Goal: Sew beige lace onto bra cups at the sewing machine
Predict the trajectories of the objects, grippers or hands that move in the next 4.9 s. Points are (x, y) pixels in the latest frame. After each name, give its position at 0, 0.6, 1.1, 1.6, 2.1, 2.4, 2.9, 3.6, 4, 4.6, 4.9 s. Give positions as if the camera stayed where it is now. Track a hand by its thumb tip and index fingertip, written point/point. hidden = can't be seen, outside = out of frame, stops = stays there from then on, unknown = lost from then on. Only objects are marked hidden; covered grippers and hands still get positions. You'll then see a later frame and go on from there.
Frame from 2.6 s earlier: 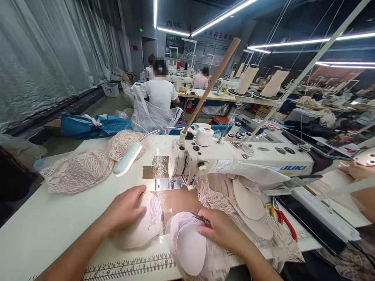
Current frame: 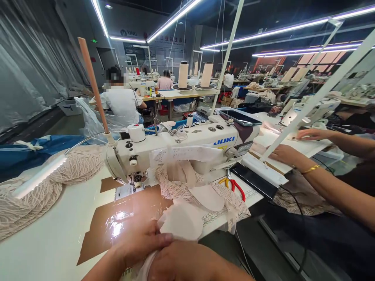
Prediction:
beige lace bra cup: (182, 222) (59, 231) (72, 234) (91, 233) (96, 229) (95, 230) (98, 280) (153, 241) outside outside outside
beige lace bra cup: (146, 267) (77, 280) outside outside outside stops
small metal thread snips: (166, 227) (121, 237) (80, 247) (158, 204) (171, 202) stops
left hand: (169, 232)/(169, 237) (62, 245)/(80, 234) (75, 271)/(89, 264) (30, 246)/(40, 224) (94, 239)/(101, 241) (89, 245)/(99, 245) (76, 246)/(83, 266) outside outside outside outside/(109, 235)
right hand: outside (127, 250)/(118, 252) (77, 252)/(77, 265) (155, 207)/(151, 205) (113, 268)/(107, 223) (114, 259)/(109, 221) (135, 232)/(126, 238) (152, 221)/(149, 216) outside (130, 257)/(130, 256) outside

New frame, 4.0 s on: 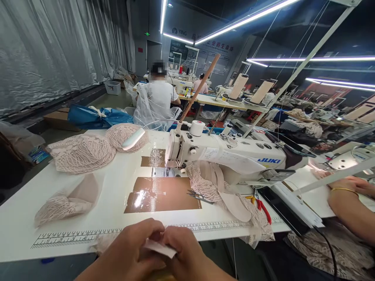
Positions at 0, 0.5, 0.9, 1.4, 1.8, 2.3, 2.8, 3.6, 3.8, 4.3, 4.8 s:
beige lace bra cup: (154, 248) (163, 242) (165, 241) (165, 223) (165, 204) (166, 205) (172, 227) (160, 225) (161, 222) (163, 222) (123, 180)
left hand: (160, 260)/(164, 245) (148, 247)/(162, 239) (153, 245)/(155, 200) (160, 217)/(167, 225) (136, 196)/(154, 196) unknown
right hand: (163, 248)/(160, 249) (180, 221)/(181, 221) (164, 233)/(166, 242) (175, 200)/(173, 198) (185, 196)/(186, 208) (186, 200)/(186, 207) (174, 227)/(177, 223) (166, 210)/(167, 215) (166, 208)/(167, 207) (168, 203)/(170, 207) (183, 185)/(181, 186)

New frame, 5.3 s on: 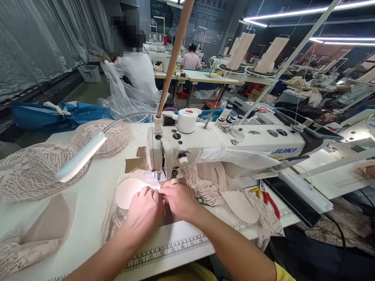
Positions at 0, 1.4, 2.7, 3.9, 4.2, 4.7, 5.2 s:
beige lace bra cup: (132, 197) (141, 185) (89, 234) (36, 240) (43, 241) stops
beige lace bra cup: (35, 236) (35, 236) outside outside outside outside outside
left hand: (162, 197)/(158, 203) (151, 183)/(155, 184) outside (90, 259)/(84, 221) (110, 272)/(125, 248) outside/(134, 230) outside/(142, 254)
right hand: (166, 193)/(159, 196) (167, 192)/(158, 183) (130, 241)/(129, 206) unknown

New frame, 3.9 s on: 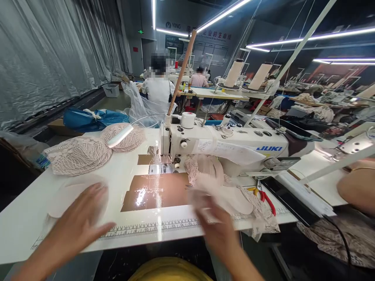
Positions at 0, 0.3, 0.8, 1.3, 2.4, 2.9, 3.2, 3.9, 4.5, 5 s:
beige lace bra cup: (136, 230) (150, 232) (158, 240) (157, 227) (180, 217) (151, 231) (152, 231) (155, 231) (155, 229) (158, 226)
left hand: (110, 220)/(108, 191) (126, 227)/(137, 213) (136, 230)/(146, 196) (143, 233)/(150, 217) (137, 240)/(131, 242) (151, 229)/(151, 231) (150, 221)/(153, 218) (152, 210)/(150, 222) (155, 203)/(150, 216) (159, 201)/(154, 213)

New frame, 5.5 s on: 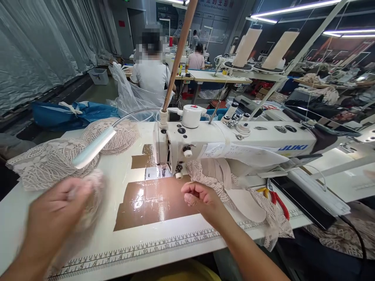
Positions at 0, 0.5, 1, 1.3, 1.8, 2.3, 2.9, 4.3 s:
beige lace bra cup: (87, 205) (137, 190) (140, 188) (142, 182) (141, 179) (140, 193) (148, 217) (146, 208)
left hand: (95, 183)/(93, 188) (161, 195)/(160, 198) (159, 188)/(166, 184) (160, 182)/(166, 179) (156, 179)/(160, 180) (146, 197)/(157, 193) (158, 209)/(159, 186) (153, 189)/(165, 178)
right hand: (185, 194)/(183, 192) (173, 193)/(164, 195) (170, 188)/(163, 186) (172, 187)/(164, 181) (174, 187)/(163, 180) (173, 189)/(163, 184) (156, 235)/(161, 222) (172, 190)/(165, 185)

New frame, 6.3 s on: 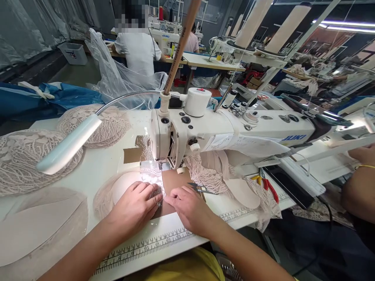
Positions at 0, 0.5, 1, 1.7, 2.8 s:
beige lace bra cup: (124, 195) (125, 195) (128, 192) (130, 173) (128, 167)
left hand: (158, 201)/(163, 197) (155, 190)/(161, 181) (149, 186)/(160, 177) (147, 173)/(158, 172) (147, 172)/(155, 170)
right hand: (179, 206)/(166, 204) (177, 202)/(168, 200) (175, 199)/(168, 197) (171, 184)/(163, 179) (170, 178)/(162, 173)

